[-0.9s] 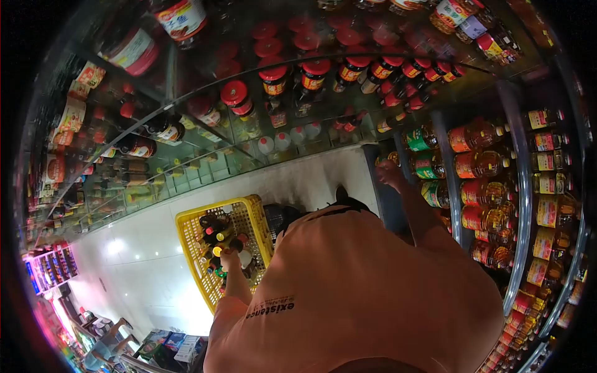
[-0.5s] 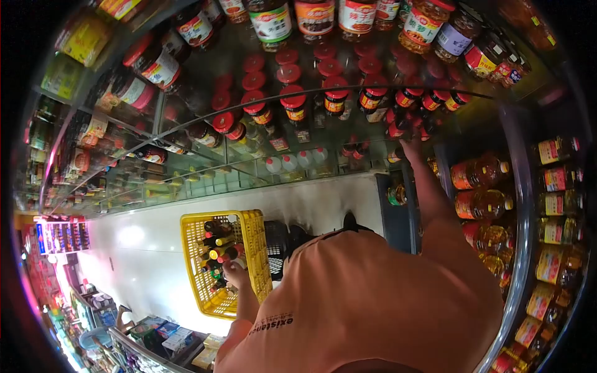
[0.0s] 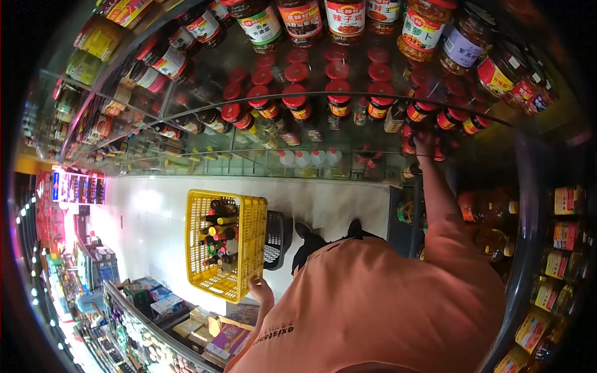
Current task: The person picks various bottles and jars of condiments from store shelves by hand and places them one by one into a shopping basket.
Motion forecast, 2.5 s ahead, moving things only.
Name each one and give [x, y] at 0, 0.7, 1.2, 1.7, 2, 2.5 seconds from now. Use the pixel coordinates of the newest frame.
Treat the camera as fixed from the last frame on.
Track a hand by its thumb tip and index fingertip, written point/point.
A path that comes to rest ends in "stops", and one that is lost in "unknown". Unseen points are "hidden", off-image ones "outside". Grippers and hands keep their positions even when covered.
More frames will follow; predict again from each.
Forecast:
dark sauce bottle with red label and red cap: [420, 145] [309, 213] [238, 214] [193, 222] [183, 222] [211, 222]
left hand: [260, 279]/[256, 275] [281, 234]/[279, 222] [236, 239]/[225, 230] [193, 228]/[186, 221] [188, 220]/[183, 220] [212, 218]/[208, 220]
right hand: [414, 136]/[424, 127] [328, 190]/[330, 186] [239, 192]/[247, 185] [200, 232]/[185, 203] [222, 218]/[223, 204] [335, 232]/[338, 230]

